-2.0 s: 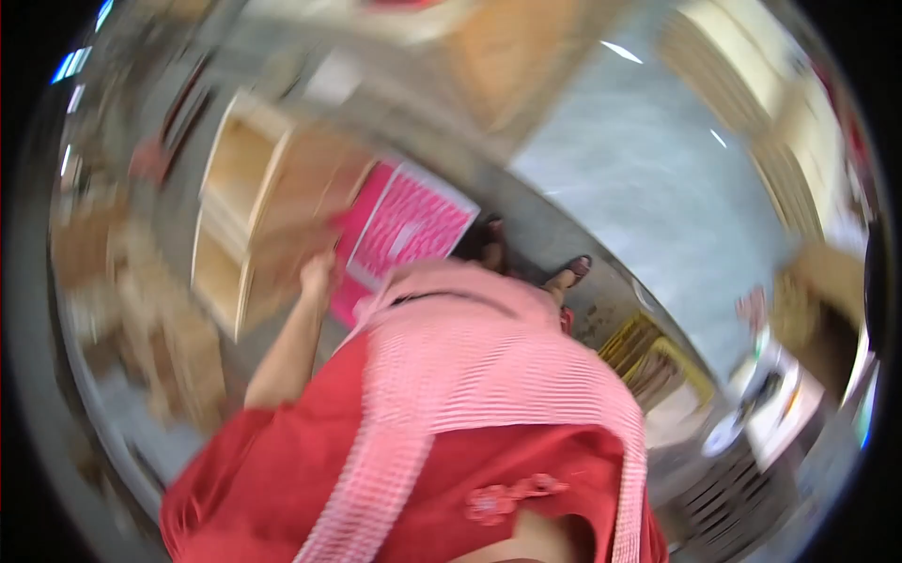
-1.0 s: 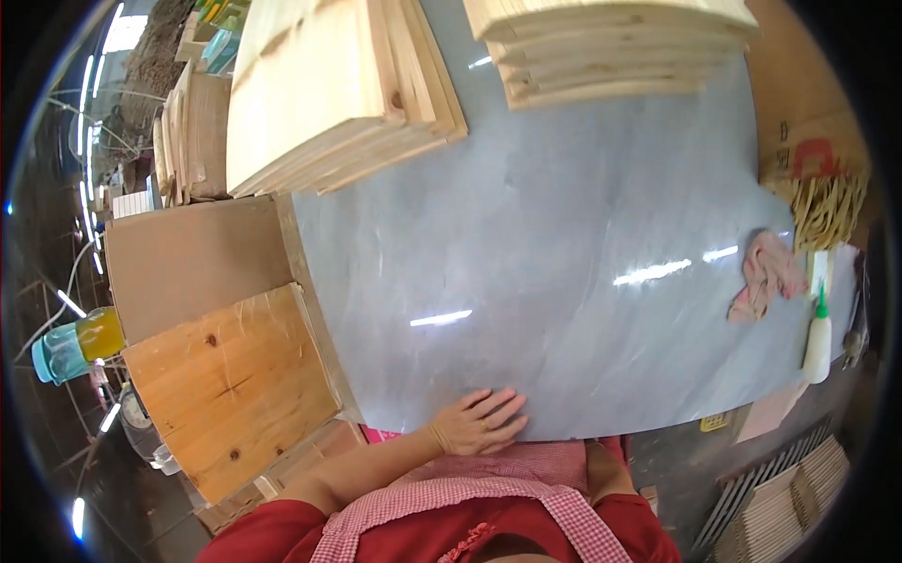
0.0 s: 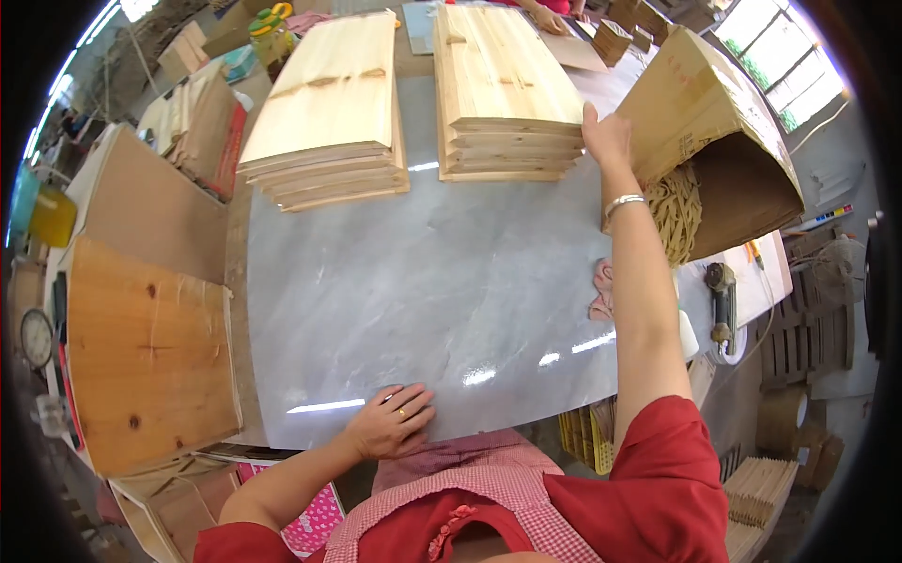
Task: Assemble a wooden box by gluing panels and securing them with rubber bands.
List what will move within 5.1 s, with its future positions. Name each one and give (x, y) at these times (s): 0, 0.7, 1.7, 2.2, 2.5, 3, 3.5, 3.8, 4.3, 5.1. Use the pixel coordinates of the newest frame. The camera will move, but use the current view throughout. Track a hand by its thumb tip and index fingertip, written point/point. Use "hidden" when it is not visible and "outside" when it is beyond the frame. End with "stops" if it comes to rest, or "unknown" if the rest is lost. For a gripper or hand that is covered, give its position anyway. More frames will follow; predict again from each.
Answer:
tapered pine panel with small knots: (505, 63) (492, 122) (407, 352) (379, 379) (317, 397) (416, 379) (419, 380) (419, 373) (445, 381) (492, 396)
tapered pine panel with dark knot and brown patch: hidden (507, 265) (495, 562) (495, 562) (495, 562) (495, 562) (460, 507) (441, 473) (414, 419) (421, 366)
left hand: (421, 436)/(430, 411) (431, 424)/(436, 396) (374, 455)/(375, 434) (368, 499)/(356, 478) (322, 529)/(299, 491) (359, 467)/(382, 462) (395, 494)/(403, 469) (406, 470)/(420, 459) (365, 431)/(365, 402) (397, 453)/(385, 442)
right hand: (591, 100)/(615, 111) (561, 205)/(568, 226) (498, 377)/(507, 358) (439, 293)/(454, 258) (467, 296)/(487, 236) (604, 342)/(613, 319) (580, 347)/(586, 325) (550, 351)/(554, 333) (558, 311)/(560, 297) (465, 245)/(479, 228)

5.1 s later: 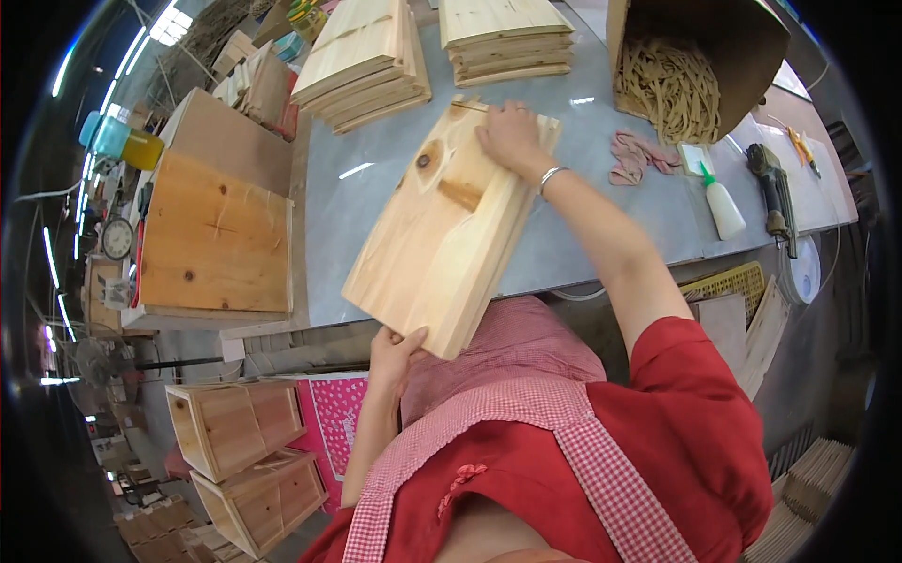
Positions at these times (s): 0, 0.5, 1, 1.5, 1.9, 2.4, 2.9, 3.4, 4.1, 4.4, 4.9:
tapered pine panel with dark knot and brown patch: (437, 222) (443, 228) (436, 230) (473, 276) stops
tapered pine panel with a row of three knots: (352, 39) (352, 39) (352, 39) (352, 39) (352, 39) (355, 38) (355, 36) (339, 90) (362, 240) (420, 252) (431, 245)
left hand: (424, 328)/(418, 323) (406, 334)/(398, 325) (408, 334)/(396, 322) (322, 198)/(328, 215) (363, 72)/(330, 56) (320, 88)/(311, 94) (304, 77)/(297, 80) (284, 152)/(289, 151) (302, 332)/(311, 314) (350, 327)/(359, 312) (374, 310)/(372, 305)
right hand: (481, 130)/(495, 117) (476, 139)/(490, 128) (473, 135)/(489, 124) (487, 141)/(494, 124) (495, 142)/(500, 122) (496, 141)/(500, 122) (496, 143)/(499, 123) (497, 142)/(503, 121) (497, 114)/(500, 119) (501, 101)/(501, 123) (493, 113)/(504, 130)

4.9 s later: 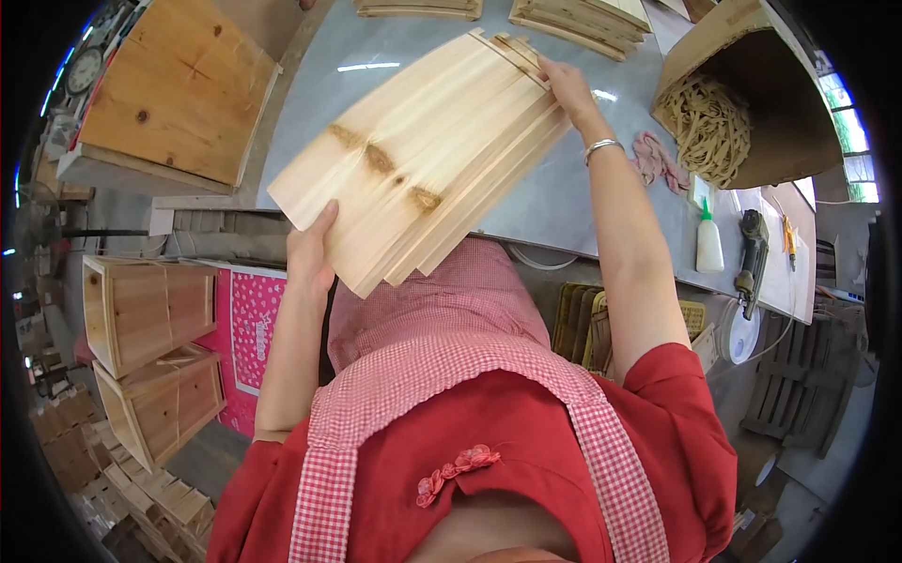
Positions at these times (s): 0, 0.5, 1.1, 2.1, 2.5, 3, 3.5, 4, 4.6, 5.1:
tapered pine panel with a row of three knots: (411, 158) (410, 160) (427, 193) stops
tapered pine panel with cross brace and dark streak: outside outside outside (365, 136) (381, 162) (383, 158) (381, 159) (389, 154) stops
white glue bottle with green nozzle: (709, 242) (709, 242) (709, 242) (709, 242) (709, 242) (709, 242) (709, 242) (709, 242) (709, 239) (725, 218)
left hand: (334, 205)/(331, 200) (336, 207)/(331, 198) outside (250, 198)/(268, 183) (293, 210)/(296, 206) (298, 211)/(298, 205) (297, 213)/(297, 208) (289, 206)/(256, 202) (425, 83)/(417, 82) (447, 89)/(436, 72)
right hand: (539, 57)/(538, 78) (519, 71)/(543, 85) (525, 77)/(543, 83) (555, 60)/(555, 68) (473, 77)/(484, 67) (471, 77)/(484, 70) (471, 81)/(485, 71) (472, 79)/(487, 65) (709, 243)/(730, 252) (720, 233)/(734, 245)

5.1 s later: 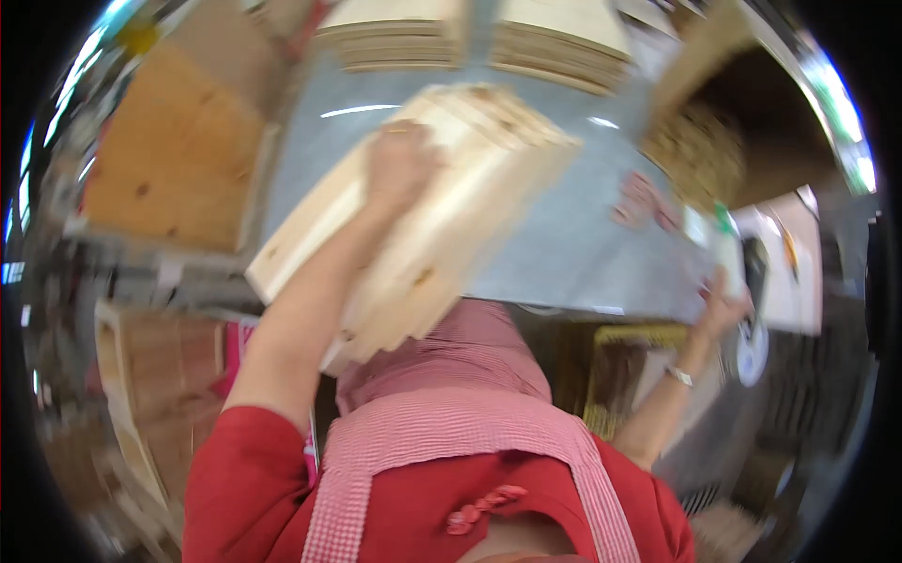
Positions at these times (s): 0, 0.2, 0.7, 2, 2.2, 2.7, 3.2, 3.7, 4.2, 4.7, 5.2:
white glue bottle with green nozzle: (729, 256) (739, 228) (615, 126) (615, 143) (607, 127) (578, 113) (609, 132) (562, 114) (586, 123) (544, 116) (563, 128)
right hand: (723, 273)/(738, 283) (745, 245)/(736, 233) (624, 135)/(635, 138) (616, 145)/(634, 129) (602, 129)/(621, 117) (578, 110)/(597, 98) (606, 128)/(623, 120) (561, 110)/(582, 100) (585, 118)/(603, 113) (542, 112)/(563, 99) (565, 122)/(583, 120)

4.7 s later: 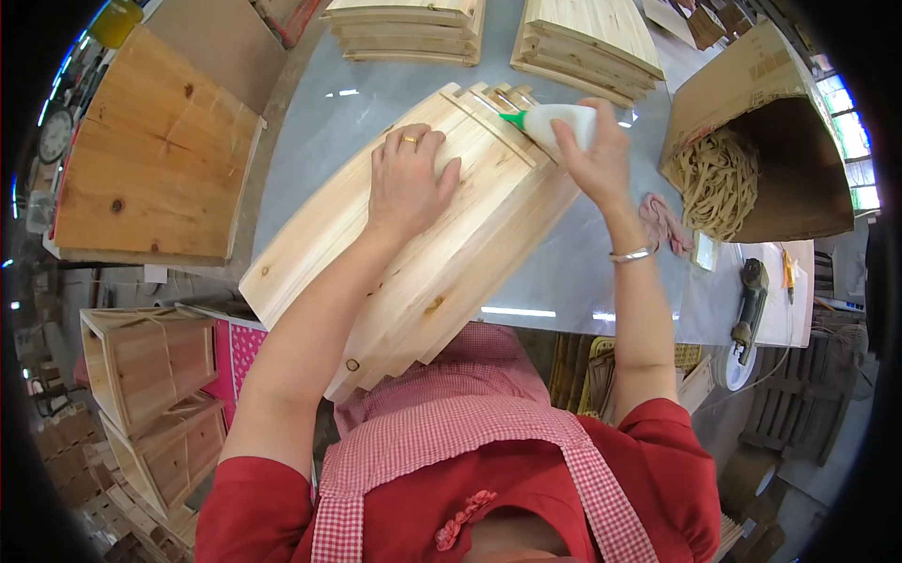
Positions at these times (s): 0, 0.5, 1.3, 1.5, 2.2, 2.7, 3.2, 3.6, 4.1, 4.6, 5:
white glue bottle with green nozzle: (557, 127) (577, 142) (576, 179) (598, 208) (579, 232) (473, 351) (406, 404) (552, 291) (604, 211) (559, 270) (470, 372)
left hand: (452, 164)/(439, 141) (451, 165)/(439, 141) (448, 162)/(434, 139) (443, 158)/(428, 131) (392, 208)/(386, 172) (395, 210)/(386, 173) (394, 211)/(384, 182) (387, 207)/(381, 170) (384, 211)/(382, 174) (386, 206)/(380, 169) (392, 205)/(380, 171)
right hand: (556, 123)/(579, 110) (582, 138)/(598, 134) (576, 181)/(599, 162) (607, 206)/(617, 205) (593, 232)/(600, 232) (483, 354)/(504, 332) (410, 407)/(426, 378) (566, 299)/(572, 285) (618, 211)/(620, 218) (571, 272)/(587, 265) (473, 377)/(496, 353)

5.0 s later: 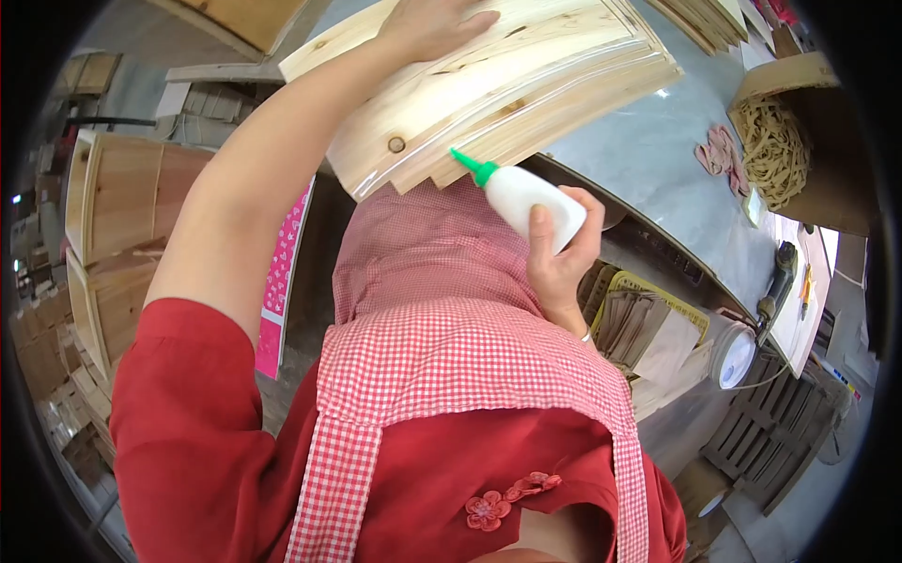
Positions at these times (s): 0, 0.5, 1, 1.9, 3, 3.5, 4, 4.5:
tapered pine panel with a row of three knots: (520, 101) (520, 101) (497, 101) (509, 93) (500, 95) (502, 91) (508, 61) (510, 59)
tapered pine panel with cross brace and dark streak: (458, 66) (454, 62) (439, 48) (442, 47) (429, 59) (439, 41) (431, 33) (431, 33)
white glue bottle with green nozzle: (530, 204) (496, 217) (586, 193) (687, 121) (512, 224) (657, 194) (730, 128) (730, 114)
left hand: (486, 19)/outside (301, 24)/(286, 11) (278, 93)/(303, 92) (340, 142)/(385, 133) (351, 129)/(405, 123) (386, 135)/(440, 132) (360, 133)/(414, 127) (355, 131)/(407, 126)
right hand: (535, 209)/(564, 191) (494, 225)/(525, 200) (604, 202)/(613, 186) (694, 120)/(702, 136) (516, 228)/(546, 209) (675, 210)/(679, 196) (738, 129)/(744, 141) (735, 111)/(752, 125)

